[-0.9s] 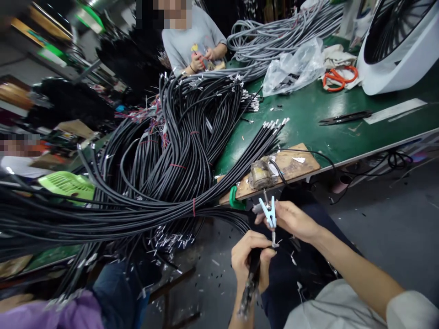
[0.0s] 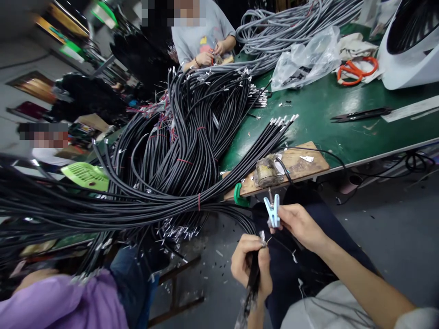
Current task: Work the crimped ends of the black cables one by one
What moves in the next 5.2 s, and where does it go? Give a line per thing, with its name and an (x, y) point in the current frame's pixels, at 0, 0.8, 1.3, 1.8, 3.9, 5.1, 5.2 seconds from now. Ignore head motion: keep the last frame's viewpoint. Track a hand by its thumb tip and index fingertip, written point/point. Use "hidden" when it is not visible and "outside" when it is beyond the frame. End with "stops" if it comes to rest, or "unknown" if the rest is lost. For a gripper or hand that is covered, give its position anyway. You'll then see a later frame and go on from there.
bunch of black cables: (254, 269) (247, 291) (257, 276) (254, 260) (263, 258) (269, 272) (268, 272)
left hand: (264, 244)/(266, 247) (264, 260)/(271, 270) (279, 256)/(280, 262) (273, 242)/(272, 248) (292, 270)/(298, 266) (280, 249)/(282, 253) (279, 249)/(283, 254)
right hand: (277, 210)/(273, 231) (281, 230)/(281, 239) (283, 250)/(287, 265) (274, 195)/(270, 211) unknown

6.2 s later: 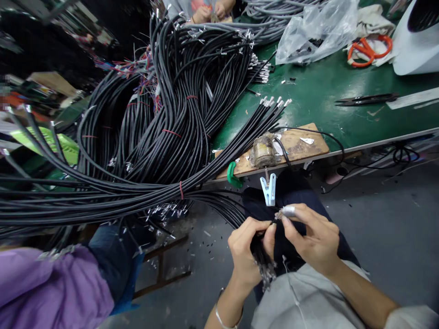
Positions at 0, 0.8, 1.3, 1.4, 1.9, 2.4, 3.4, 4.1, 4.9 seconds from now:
bunch of black cables: (259, 250) (252, 250) (247, 242) (248, 241) (248, 251) (258, 259) (263, 263) (211, 256) (250, 240)
left hand: (272, 228)/(275, 230) (280, 239)/(278, 241) (266, 223)/(265, 226) (265, 223)/(266, 226) (270, 236)/(272, 222) (263, 227)/(272, 225) unknown
right hand: (283, 220)/(281, 214) (278, 230)/(283, 243) (272, 178)/(258, 194) (275, 187)/(256, 196) (279, 229)/(275, 241) (274, 170)/(262, 190) (256, 196)/(250, 194) (173, 219)/(175, 214) (253, 211)/(250, 201)

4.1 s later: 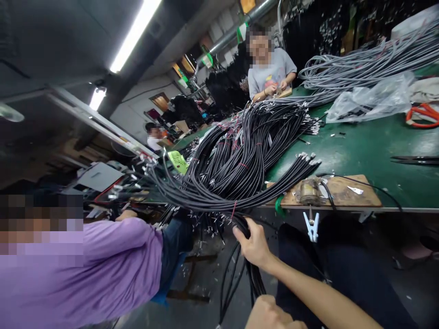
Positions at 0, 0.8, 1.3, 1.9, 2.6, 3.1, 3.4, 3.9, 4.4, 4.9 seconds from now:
bunch of black cables: (252, 270) (287, 272) (289, 269) (275, 275) (298, 283) (298, 279) (296, 279) (294, 277) (287, 268) (292, 281)
left hand: (309, 326)/outside (295, 294)/(320, 297) (301, 287)/(315, 288) (295, 268)/(299, 269) (307, 263)/(312, 266) (309, 261)/(312, 262) (309, 260)/(313, 267) (302, 254)/(306, 265) (308, 260)/(306, 266) (308, 265)/(317, 271)
right hand: (234, 226)/(234, 223) (293, 244)/(290, 234) unknown

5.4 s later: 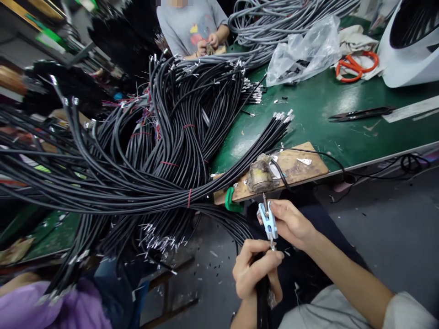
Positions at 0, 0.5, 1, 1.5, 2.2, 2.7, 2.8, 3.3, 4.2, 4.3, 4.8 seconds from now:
bunch of black cables: (263, 288) (244, 289) (256, 283) (265, 280) (264, 284) (265, 290) (267, 286) (271, 282) (273, 277) (276, 279) (269, 277)
left hand: (273, 250)/(282, 257) (258, 260)/(263, 261) (270, 251)/(272, 256) (276, 249)/(282, 251) (276, 266)/(280, 265) (278, 266)/(281, 265) (277, 263)/(281, 265) (276, 255)/(281, 256) (280, 252)/(286, 251) (283, 255)/(288, 255) (275, 249)/(278, 253)
right hand: (268, 203)/(268, 220) (264, 268)/(257, 251) (271, 202)/(258, 219) (276, 200)/(262, 216) (279, 273)/(275, 270) (283, 260)/(282, 253) (283, 257)/(283, 257) (283, 226)/(286, 239) (281, 239)/(283, 232) (278, 233)/(281, 233) (282, 241)/(280, 248)

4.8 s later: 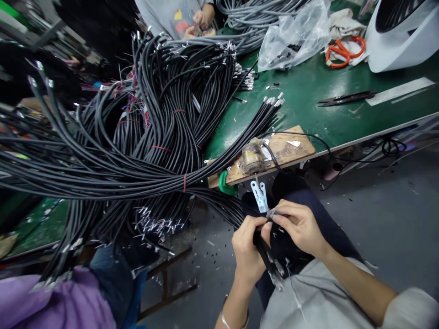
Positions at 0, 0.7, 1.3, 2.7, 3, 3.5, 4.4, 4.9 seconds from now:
bunch of black cables: (261, 247) (255, 251) (252, 258) (258, 252) (254, 258) (255, 256) (259, 251) (257, 253)
left hand: (267, 224)/(270, 227) (260, 224)/(266, 238) (268, 238)/(270, 229) (266, 226)/(271, 229) (267, 231)/(275, 231) (268, 238)/(277, 232) (271, 231)/(275, 232) (267, 229)/(273, 238)
right hand: (273, 216)/(271, 222) (261, 225)/(261, 226) (266, 227)/(274, 234) (277, 183)/(264, 198) (284, 240)/(281, 231) (284, 222)/(282, 226) (269, 216)/(273, 226) (272, 226)/(273, 223)

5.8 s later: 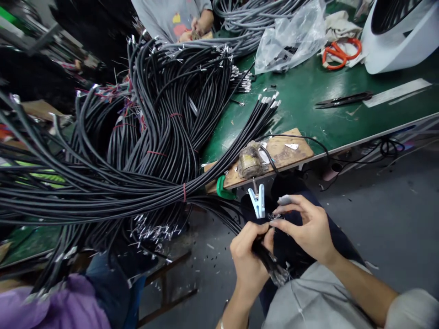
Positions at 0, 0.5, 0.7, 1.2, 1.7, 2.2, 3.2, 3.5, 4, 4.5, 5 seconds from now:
bunch of black cables: (261, 252) (269, 252) (268, 252) (272, 245) (260, 251) (259, 254) (262, 254) (261, 254) (248, 262) (246, 272) (256, 259)
left hand: (270, 231)/(271, 236) (274, 231)/(280, 235) (273, 230)/(277, 234) (276, 224)/(280, 230) (270, 227)/(275, 229) (270, 230)/(273, 232) (274, 233)/(276, 232) (272, 231)/(273, 232) (274, 247)/(269, 232) (268, 249)/(275, 256) (264, 227)/(271, 234)
right hand: (272, 220)/(279, 204) (281, 222)/(281, 211) (286, 224)/(276, 225) (285, 222)/(292, 209) (285, 212)/(286, 210) (283, 215)/(278, 219) (278, 226)/(276, 228) (290, 221)/(286, 219) (276, 243)/(275, 254) (264, 235)/(274, 247) (258, 186)/(250, 200)

